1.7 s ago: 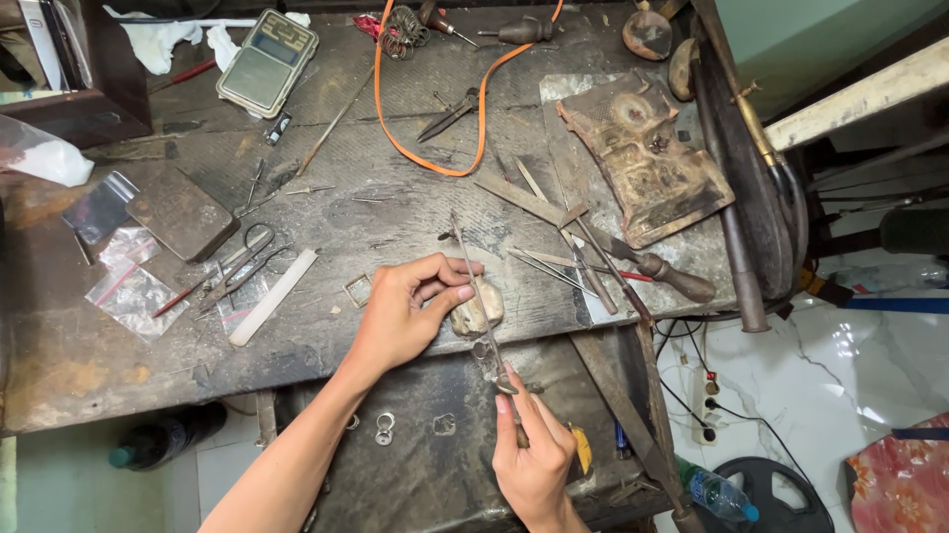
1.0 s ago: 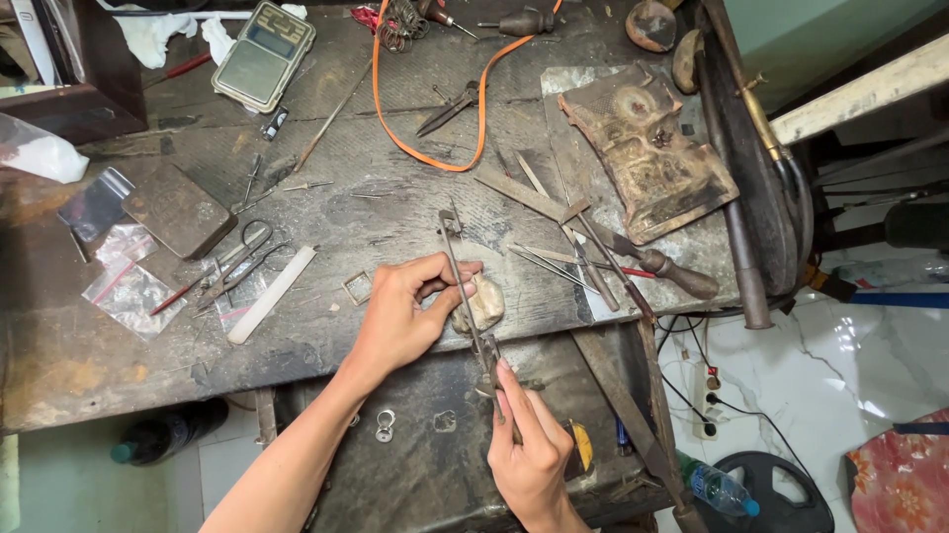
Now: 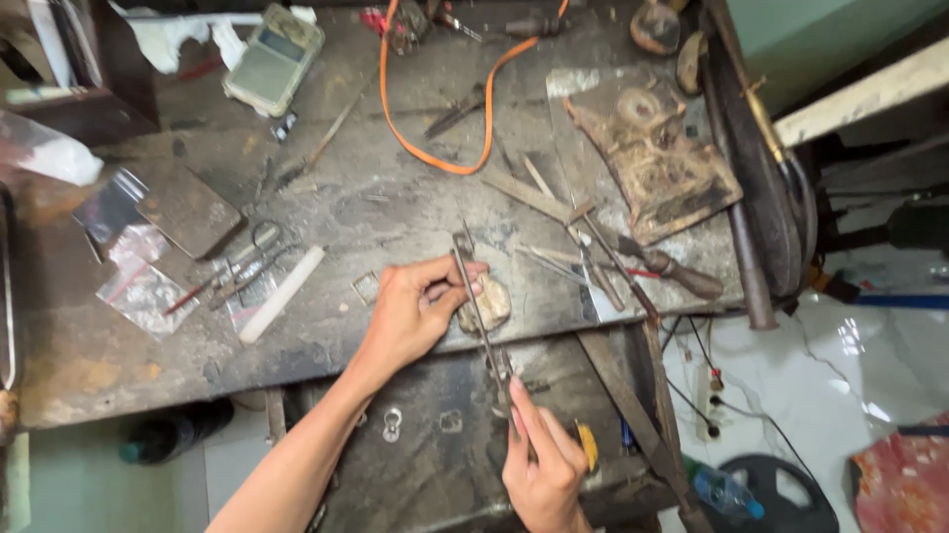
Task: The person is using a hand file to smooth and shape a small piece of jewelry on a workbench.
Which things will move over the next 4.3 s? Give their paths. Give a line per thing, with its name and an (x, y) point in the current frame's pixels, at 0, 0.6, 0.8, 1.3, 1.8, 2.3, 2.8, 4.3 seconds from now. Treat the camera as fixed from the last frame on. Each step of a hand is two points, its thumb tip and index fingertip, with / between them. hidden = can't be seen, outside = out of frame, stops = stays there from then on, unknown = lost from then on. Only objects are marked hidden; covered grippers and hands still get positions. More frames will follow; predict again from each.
jeweler's saw with wooden handle: (492, 360) (493, 351) (491, 349) (573, 313) (571, 311) (571, 314) (568, 325) (568, 325)
wide metal ring: (474, 278) (477, 279) (476, 278) (473, 275) (464, 285) (464, 286) (453, 277) (456, 275)
tapered steel ring mandrel: (737, 210) (737, 210) (737, 210) (737, 210) (737, 210) (737, 210) (743, 222) (539, 405)
left hand: (471, 286)/(453, 304) (474, 287)/(449, 303) (473, 288)/(455, 303) (479, 291)/(473, 259) (477, 293)/(475, 278) (480, 293)/(472, 284) (473, 296)/(459, 287) (451, 286)/(463, 262)
right hand: (517, 413)/(511, 385) (513, 403)/(513, 373) (516, 404)/(516, 373) (593, 347)/(607, 324) (586, 340)/(599, 312) (595, 348)/(618, 319) (732, 305)/(765, 272) (589, 489)/(586, 479)

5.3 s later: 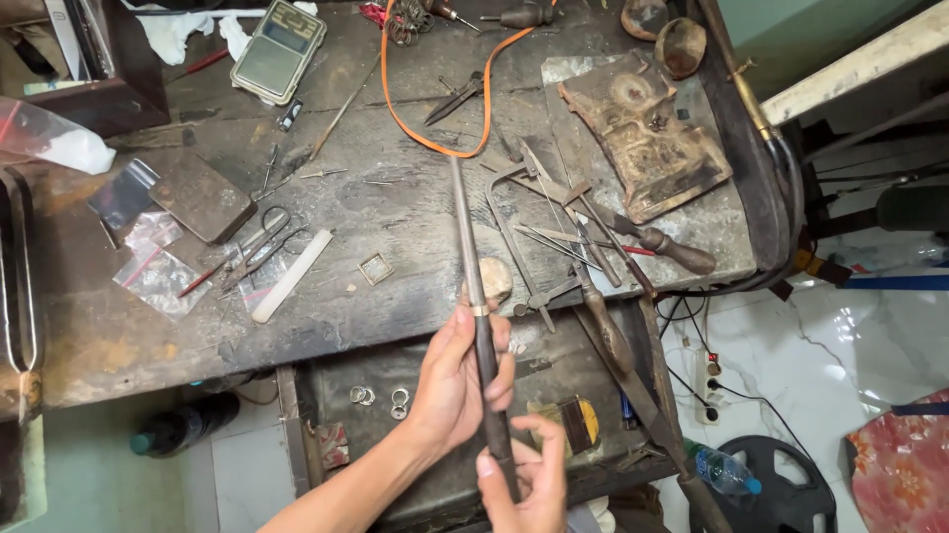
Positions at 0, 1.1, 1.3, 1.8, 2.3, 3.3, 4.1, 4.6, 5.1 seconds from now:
wide metal ring: (479, 309) (465, 331) (469, 338) (338, 218) (422, 273) (496, 327) (496, 340) stops
tapered steel ring mandrel: (483, 333) (461, 342) (465, 346) (462, 390) (482, 383) (498, 339) (496, 347) stops
small jeweler's hammer: (608, 234) (643, 249) (589, 433) (577, 484) (579, 463) (580, 378) (587, 404) (571, 402) (558, 397)
left hand: (467, 308)/(501, 310) (450, 320)/(487, 332) (455, 325)/(486, 335) (351, 227)/(335, 214) (427, 286)/(407, 247) (482, 321)/(515, 326) (481, 329)/(510, 345) stops
right hand: (481, 461)/(513, 427) (632, 293)/(632, 296) (520, 425)/(551, 431) (520, 478)/(553, 511) (529, 463)/(570, 489) (572, 398)/(543, 399) (583, 420)/(578, 406) (579, 414)/(571, 404) (580, 423)/(575, 414)

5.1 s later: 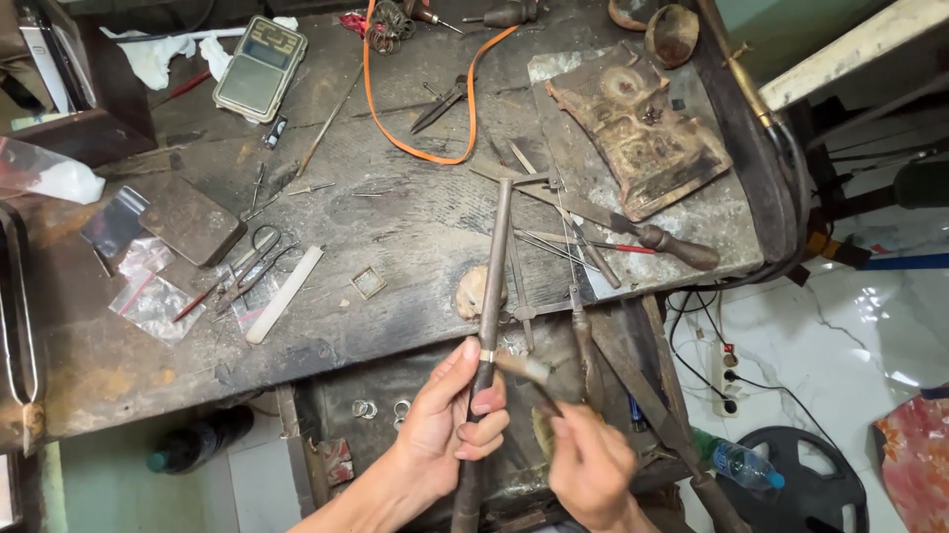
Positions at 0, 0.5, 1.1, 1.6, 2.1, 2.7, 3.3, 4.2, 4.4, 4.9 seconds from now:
small jeweler's hammer: (555, 404) (567, 412) (583, 412) (560, 406) (554, 411) (587, 428) (612, 451) (580, 418) (552, 407) (553, 405)
left hand: (477, 344)/(506, 360) (480, 345)/(504, 366) (482, 346)/(507, 366) (484, 344)/(508, 363) (485, 346)/(507, 365) (480, 345)/(506, 370) (476, 342)/(511, 368) (483, 346)/(511, 367) (486, 348)/(494, 373) (487, 352)/(483, 368)
right hand: (579, 431)/(575, 420) (584, 431)/(575, 419) (587, 426)/(593, 418) (584, 424)/(571, 411) (585, 437)/(582, 421) (589, 433)/(597, 425) (584, 431)/(588, 415) (586, 428)/(587, 414) (575, 426)/(576, 415) (574, 428)/(576, 415)

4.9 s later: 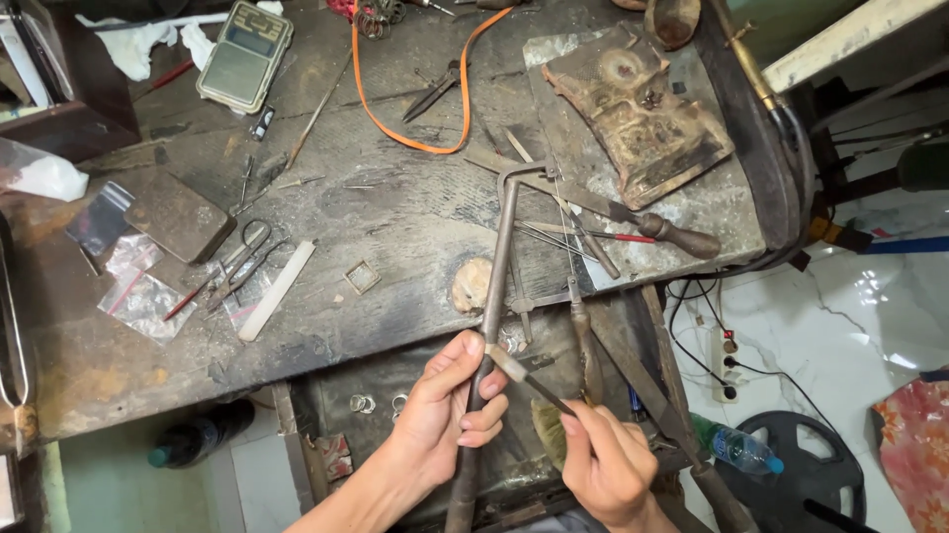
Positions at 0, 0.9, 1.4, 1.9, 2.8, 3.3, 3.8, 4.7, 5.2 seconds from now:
wide metal ring: (489, 349) (485, 345) (487, 340) (360, 279) (423, 322) (444, 332) (477, 335) (522, 367) (494, 358)
tapered steel ring mandrel: (486, 361) (484, 357) (490, 355) (566, 390) (729, 160) (714, 175) stops
small jeweler's hammer: (552, 398) (553, 399) (577, 407) (646, 414) (774, 167) (639, 247) (592, 257) stops
left hand: (484, 346)/(480, 362) (474, 333)/(513, 362) (471, 332)/(509, 347) (390, 294)/(371, 273) (429, 329)/(430, 309) (449, 350)/(442, 318) (477, 348)/(469, 303) (512, 377)/(524, 358) (493, 367)/(493, 351)
right hand: (573, 421)/(575, 408) (572, 417)/(568, 408) (526, 445)/(542, 439) (621, 449)/(646, 460) (737, 217)/(766, 227) (650, 281)/(656, 294) (586, 330)/(592, 300) (628, 320)/(498, 274) (663, 316)/(538, 284)

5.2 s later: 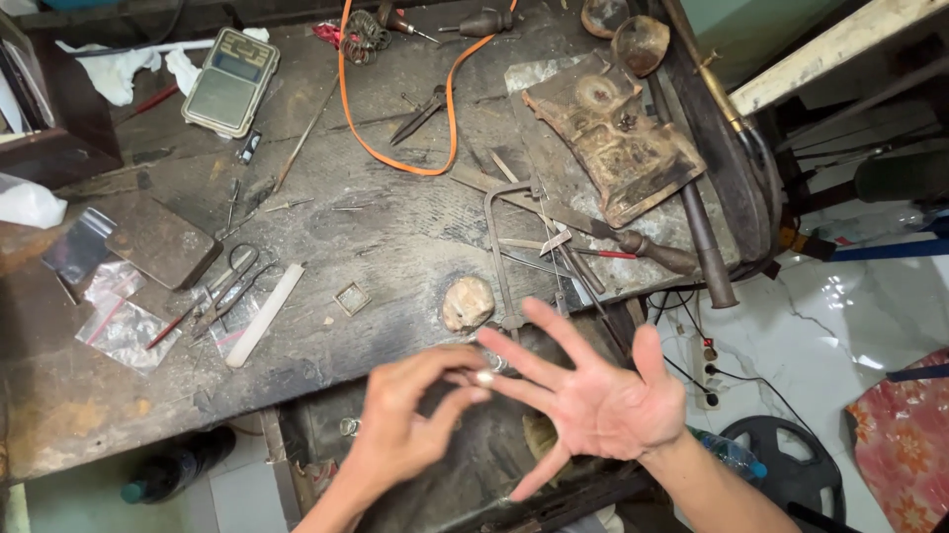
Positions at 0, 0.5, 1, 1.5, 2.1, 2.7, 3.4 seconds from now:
wide metal ring: (485, 379) (459, 352) (476, 372) (482, 377) (483, 386) (485, 375) (632, 269)
left hand: (485, 387)/(484, 371) (466, 352)/(465, 345) (475, 368)/(473, 370) (481, 381)/(480, 373) (482, 384)/(485, 383) (487, 382)/(479, 368) (497, 402)/(502, 383)
right hand: (647, 334)/(527, 305) (599, 311)/(605, 290) (483, 380)/(484, 359) (496, 382)/(493, 368) (494, 390)/(509, 398) (496, 383)/(500, 371) (643, 272)/(634, 258)

